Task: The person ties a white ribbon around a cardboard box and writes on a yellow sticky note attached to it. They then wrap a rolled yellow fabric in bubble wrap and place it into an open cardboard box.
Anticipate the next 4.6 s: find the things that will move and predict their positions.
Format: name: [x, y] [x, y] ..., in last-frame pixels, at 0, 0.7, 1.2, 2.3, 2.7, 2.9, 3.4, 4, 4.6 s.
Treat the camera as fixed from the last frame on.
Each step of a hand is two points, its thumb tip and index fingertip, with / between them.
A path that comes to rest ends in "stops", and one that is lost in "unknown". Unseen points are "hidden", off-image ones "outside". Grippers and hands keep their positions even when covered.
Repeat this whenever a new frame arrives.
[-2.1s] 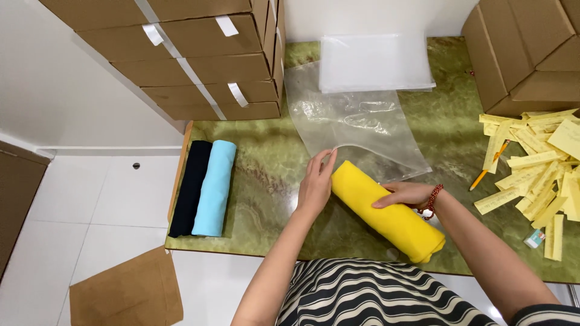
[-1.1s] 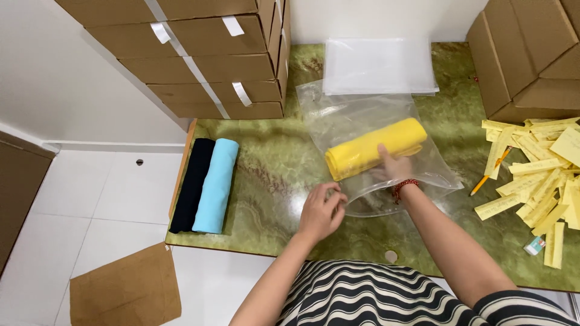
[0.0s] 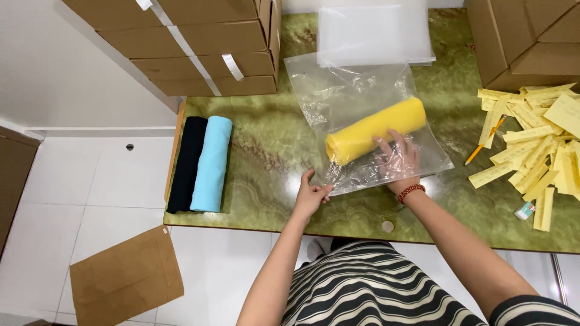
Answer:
rolled yellow fabric: [375, 130] [359, 105] [346, 80] [375, 126] [376, 136] [376, 138] [354, 106] [335, 80] [377, 98]
clear plastic bag: [367, 122] [362, 120] [362, 116] [377, 151] [375, 153] [376, 153] [363, 144] [359, 137] [378, 158]
left hand: [331, 186]/[311, 173] [334, 186]/[316, 162] [327, 184]/[312, 162] [330, 164]/[324, 165] [330, 168]/[321, 166] [330, 175]/[320, 167] [329, 175]/[318, 163] [319, 175]/[306, 164] [326, 175]/[316, 163]
right hand: [380, 160]/[375, 138] [340, 114]/[358, 96] [339, 89]/[344, 75] [362, 148]/[365, 123] [366, 160]/[367, 143] [361, 164]/[366, 149] [337, 129]/[345, 119] [341, 110]/[342, 92] [368, 132]/[375, 110]

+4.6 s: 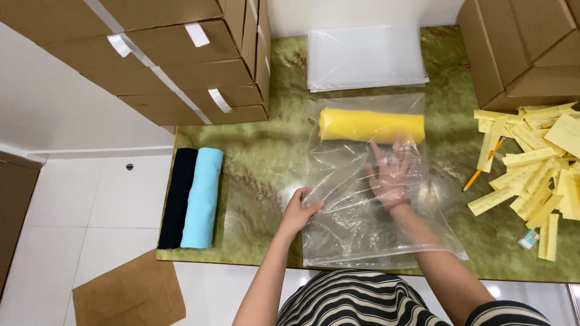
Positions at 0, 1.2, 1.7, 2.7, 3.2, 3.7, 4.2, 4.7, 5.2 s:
rolled yellow fabric: [372, 126] [361, 114] stops
clear plastic bag: [376, 183] [370, 179] [366, 179] stops
left hand: [322, 204]/[312, 189] [317, 214]/[308, 201] [313, 214]/[301, 198] [340, 147]/[332, 122] [335, 160]/[328, 138] [329, 155]/[319, 137] [328, 153]/[319, 136] [310, 181]/[300, 162] [302, 225]/[296, 204]
right hand: [364, 160]/[370, 137] [385, 204]/[413, 188] [399, 279]/[389, 262] [350, 144]/[354, 124] [334, 157]/[335, 138] [390, 147]/[395, 135] [328, 158]/[325, 142] [380, 169]/[392, 154] [351, 228]/[353, 206]

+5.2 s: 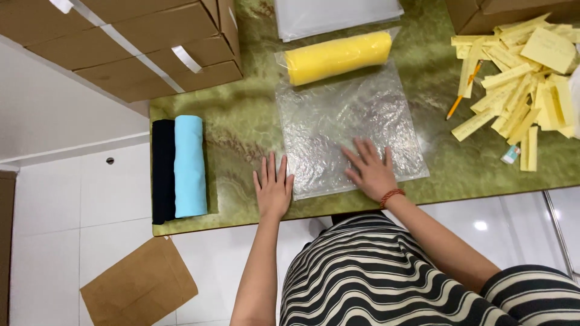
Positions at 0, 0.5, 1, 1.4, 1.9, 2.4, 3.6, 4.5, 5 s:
rolled yellow fabric: [338, 58] [338, 58] [338, 58] [338, 58] [338, 58] [338, 58] [322, 43] [330, 82] [335, 96]
clear plastic bag: [347, 120] [348, 117] [341, 121] [348, 118] [350, 120] [350, 125] [332, 64] [334, 110] [338, 125]
left hand: [293, 175]/[285, 156] [333, 175]/[331, 163] [423, 179]/[422, 171] [367, 188]/[359, 186] [291, 169]/[290, 167] [286, 130]/[284, 128] [251, 38]/[256, 44] [277, 148]/[279, 153] [281, 164]/[281, 170]
right hand: [342, 170]/[341, 149] [425, 159]/[427, 152] [422, 170]/[423, 171] [425, 168]/[427, 170] [422, 153]/[428, 150] [404, 103]/[408, 102] [407, 11]/[406, 25] [401, 118]/[400, 123] [405, 139]/[406, 143]

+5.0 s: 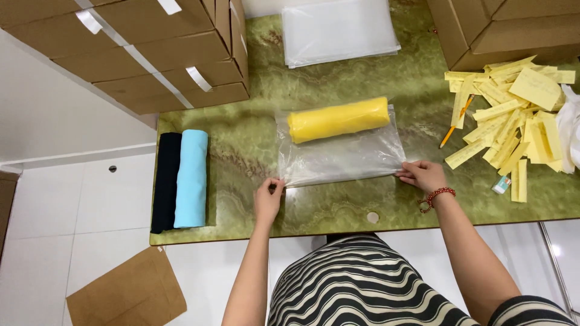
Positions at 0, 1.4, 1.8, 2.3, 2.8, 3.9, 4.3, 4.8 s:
rolled yellow fabric: [338, 120] [341, 135] stops
clear plastic bag: [340, 147] [343, 163] stops
brown cardboard box with hinged lid: hidden outside outside outside outside [371, 10] [355, 52] [360, 63]
left hand: [283, 181]/[282, 186] [425, 103]/[421, 93] outside outside outside [284, 85]/[292, 43] [283, 107]/[291, 72] [283, 84]/[291, 71]
right hand: [403, 163]/[404, 168] [537, 92]/[536, 88] outside outside outside [506, 17]/[470, 33] [450, 71]/[438, 78] [451, 75]/[429, 83]

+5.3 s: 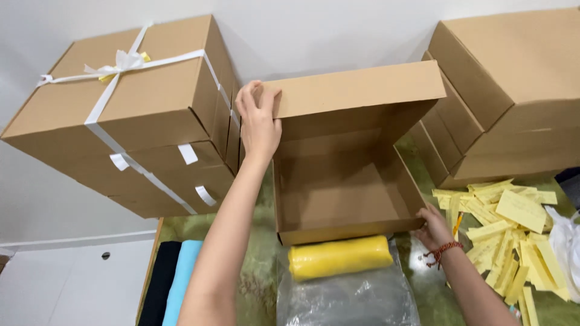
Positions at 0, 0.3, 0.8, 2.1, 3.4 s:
rolled yellow fabric: [341, 256] [341, 256] [341, 256] [351, 276] [352, 280]
clear plastic bag: [344, 288] [344, 288] [344, 288] [353, 301] [354, 305]
brown cardboard box with hinged lid: [344, 172] [342, 165] [341, 176] [342, 190] [342, 190]
left hand: [272, 116]/[278, 95] [278, 92]/[261, 50] [271, 195]/[264, 186] [292, 315]/[280, 300] [310, 281]/[299, 282]
right hand: [414, 214]/[421, 202] [411, 214]/[413, 204] [413, 229]/[423, 232] [405, 313]/[417, 314] [399, 271]/[405, 273]

